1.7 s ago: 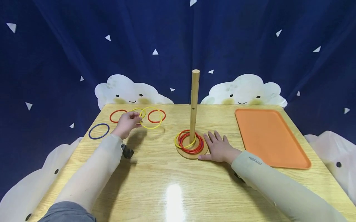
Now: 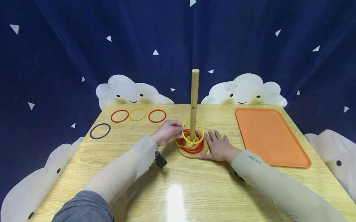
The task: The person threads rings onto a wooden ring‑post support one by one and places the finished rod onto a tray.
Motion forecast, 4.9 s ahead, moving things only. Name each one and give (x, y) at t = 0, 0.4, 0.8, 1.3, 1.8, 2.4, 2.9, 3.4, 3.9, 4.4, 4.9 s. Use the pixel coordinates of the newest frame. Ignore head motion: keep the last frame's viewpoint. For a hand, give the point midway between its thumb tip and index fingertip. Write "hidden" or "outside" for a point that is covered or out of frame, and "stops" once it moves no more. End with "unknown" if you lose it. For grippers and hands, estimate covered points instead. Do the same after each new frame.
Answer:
yellow plastic ring: (193, 132) (192, 139) stops
blue plastic ring: (100, 131) (100, 131) (100, 131) (100, 131) (100, 131) (101, 131) (110, 133) (110, 132) (119, 132) (112, 120) (112, 109)
left hand: (186, 128) (186, 132) (183, 130) (146, 113) (108, 108) (103, 122) (113, 126) (102, 131) (111, 134) (114, 129) (113, 122)

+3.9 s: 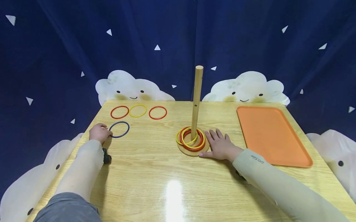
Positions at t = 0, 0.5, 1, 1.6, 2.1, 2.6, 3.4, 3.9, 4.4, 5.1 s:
blue plastic ring: (119, 129) (112, 116) (113, 106) stops
red plastic ring: (120, 112) (120, 112) (120, 112) (121, 112) (119, 120) (128, 132) (149, 95) (167, 58) (195, 88) (191, 132)
left hand: (111, 131) (113, 126) (113, 119) (121, 115) (114, 125) (120, 132) (142, 97) (157, 64) (184, 87) (185, 128)

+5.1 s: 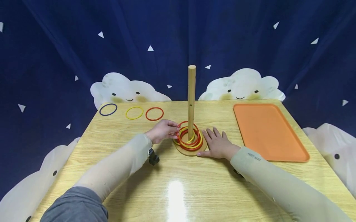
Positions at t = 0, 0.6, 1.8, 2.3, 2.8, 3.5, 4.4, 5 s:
red plastic ring: (155, 113) (155, 113) (156, 123) (151, 137) (153, 137) (165, 71) (188, 116) (188, 133)
left hand: (182, 128) (169, 121) (149, 125) (149, 128) (150, 131) (156, 76) (179, 114) (182, 130)

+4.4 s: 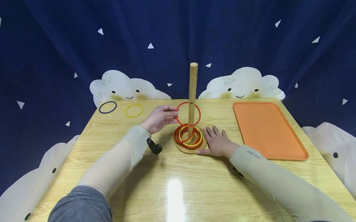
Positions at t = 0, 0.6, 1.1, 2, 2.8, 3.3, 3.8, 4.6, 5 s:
red plastic ring: (188, 114) (189, 132) stops
yellow plastic ring: (134, 111) (134, 111) (134, 111) (134, 111) (137, 110) (138, 117) (128, 120) (143, 78) (162, 51)
left hand: (179, 112) (183, 129) (176, 126) (128, 102) (130, 111) (130, 117) (124, 124) (137, 81) (150, 58)

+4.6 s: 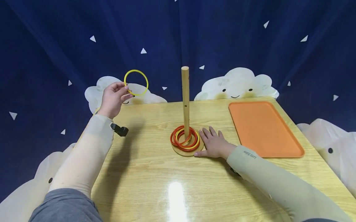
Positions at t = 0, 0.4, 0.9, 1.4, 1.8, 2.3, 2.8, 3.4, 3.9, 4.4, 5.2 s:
yellow plastic ring: (136, 83) (152, 56) (183, 84) (185, 120) (187, 129) (188, 138) stops
left hand: (130, 86) (142, 63) (170, 87) (176, 120) (178, 128) (173, 127) (128, 107) (113, 107) (114, 112) stops

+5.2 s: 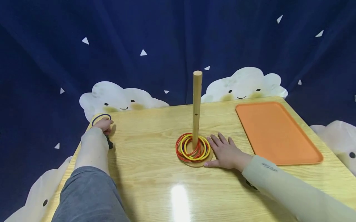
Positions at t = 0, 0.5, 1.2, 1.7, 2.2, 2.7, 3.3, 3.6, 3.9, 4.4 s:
blue plastic ring: (101, 120) (102, 120) (109, 122) (118, 130) (119, 135) (118, 135) (118, 140) (119, 138) (125, 129) (138, 96)
left hand: (112, 120) (112, 122) (116, 126) (118, 134) (116, 134) (107, 133) (111, 143) (112, 138) (117, 129) (128, 99)

